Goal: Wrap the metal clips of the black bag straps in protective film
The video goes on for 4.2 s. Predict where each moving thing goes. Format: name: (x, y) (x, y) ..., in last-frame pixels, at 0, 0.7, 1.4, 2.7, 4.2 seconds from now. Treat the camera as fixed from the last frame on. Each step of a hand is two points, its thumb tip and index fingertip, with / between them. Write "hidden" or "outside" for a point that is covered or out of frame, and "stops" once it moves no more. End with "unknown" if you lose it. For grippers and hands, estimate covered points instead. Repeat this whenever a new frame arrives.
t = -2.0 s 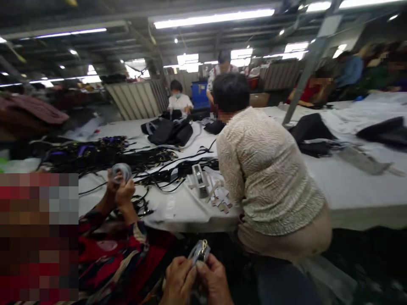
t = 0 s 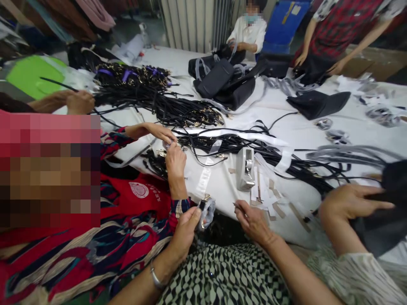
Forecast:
coiled film-wrapped black strap with gold clips: (206, 212) (202, 213) (207, 205) (214, 204) (229, 237)
short paper strip: (240, 210) (236, 253) (257, 206) (262, 181) hidden
left hand: (201, 209)/(205, 216) (197, 209)/(201, 219) (204, 203)/(208, 210) (211, 200)/(213, 206) (240, 178)/(235, 181)
right hand: (236, 208)/(233, 204) (228, 211)/(229, 223) (258, 181)/(256, 185) (264, 173)/(263, 172) (268, 181)/(269, 183)

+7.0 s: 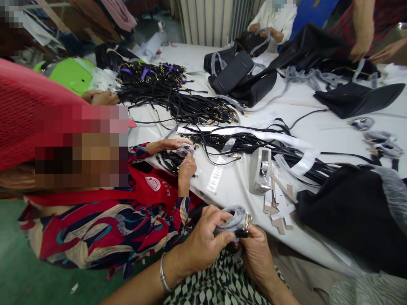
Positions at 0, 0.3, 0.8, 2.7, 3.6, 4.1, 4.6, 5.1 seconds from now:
coiled film-wrapped black strap with gold clips: (233, 221) (235, 224) (239, 232) outside outside outside outside outside
left hand: (231, 233)/(232, 220) (233, 235)/(235, 226) (238, 246)/(241, 228) outside outside outside outside outside
right hand: (233, 230)/(231, 225) (236, 238)/(234, 235) (234, 242)/(235, 238) outside/(205, 297) outside outside outside outside

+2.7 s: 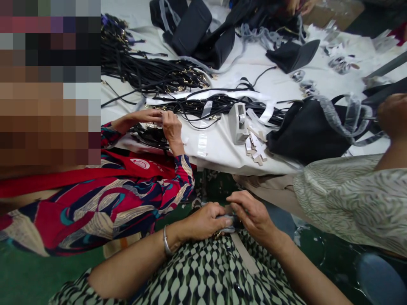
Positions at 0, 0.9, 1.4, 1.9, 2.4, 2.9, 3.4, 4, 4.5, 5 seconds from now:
coiled film-wrapped black strap with gold clips: (227, 222) (286, 272) (316, 304) outside (276, 287) (270, 275) (268, 268) (270, 260) (273, 267) (272, 268)
white and brown paper band: (242, 250) (284, 262) (311, 293) (304, 304) (280, 277) (268, 262) (268, 261) (270, 255) (272, 261) (269, 262)
left hand: (235, 223)/(226, 230) (303, 280)/(276, 280) outside (300, 303)/(282, 299) (281, 283)/(266, 279) (275, 276)/(264, 273) (275, 255)/(263, 259) (273, 242)/(264, 247) (272, 250)/(267, 258) (272, 262)/(263, 256)
right hand: (238, 206)/(231, 204) (291, 271)/(287, 273) (310, 286)/(309, 277) (303, 286)/(299, 282) (294, 303)/(290, 289) (267, 278)/(269, 266) (270, 274)/(269, 265) (272, 266)/(267, 255) (274, 274)/(272, 269) (269, 273)/(266, 263)

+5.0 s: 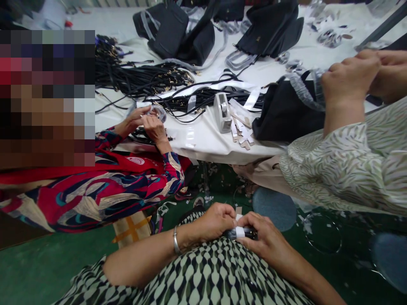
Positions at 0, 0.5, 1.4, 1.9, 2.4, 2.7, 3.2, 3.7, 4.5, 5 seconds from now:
coiled film-wrapped black strap with gold clips: (242, 232) (244, 232) (245, 227) (242, 225) (242, 220) (233, 191) (230, 179) (190, 164) (181, 161) (179, 160)
white and brown paper band: (240, 228) (240, 228) (242, 227) (241, 228) (242, 222) (231, 193) (226, 184) (185, 172) hidden hidden
left hand: (239, 225)/(234, 223) (240, 227)/(236, 224) (237, 224)/(245, 228) (246, 227)/(246, 226) (248, 233)/(243, 217) (238, 199)/(229, 191) (227, 187)/(226, 182) (193, 171)/(191, 172) (182, 162)/(182, 165) (182, 158)/(182, 162)
right hand: (241, 238)/(240, 230) (243, 236)/(240, 231) (243, 230)/(246, 225) (243, 228)/(249, 228) (242, 224)/(247, 221) (255, 198)/(252, 196) (232, 183)/(228, 185) (188, 172)/(190, 173) (225, 115)/(228, 119) (231, 115)/(233, 120)

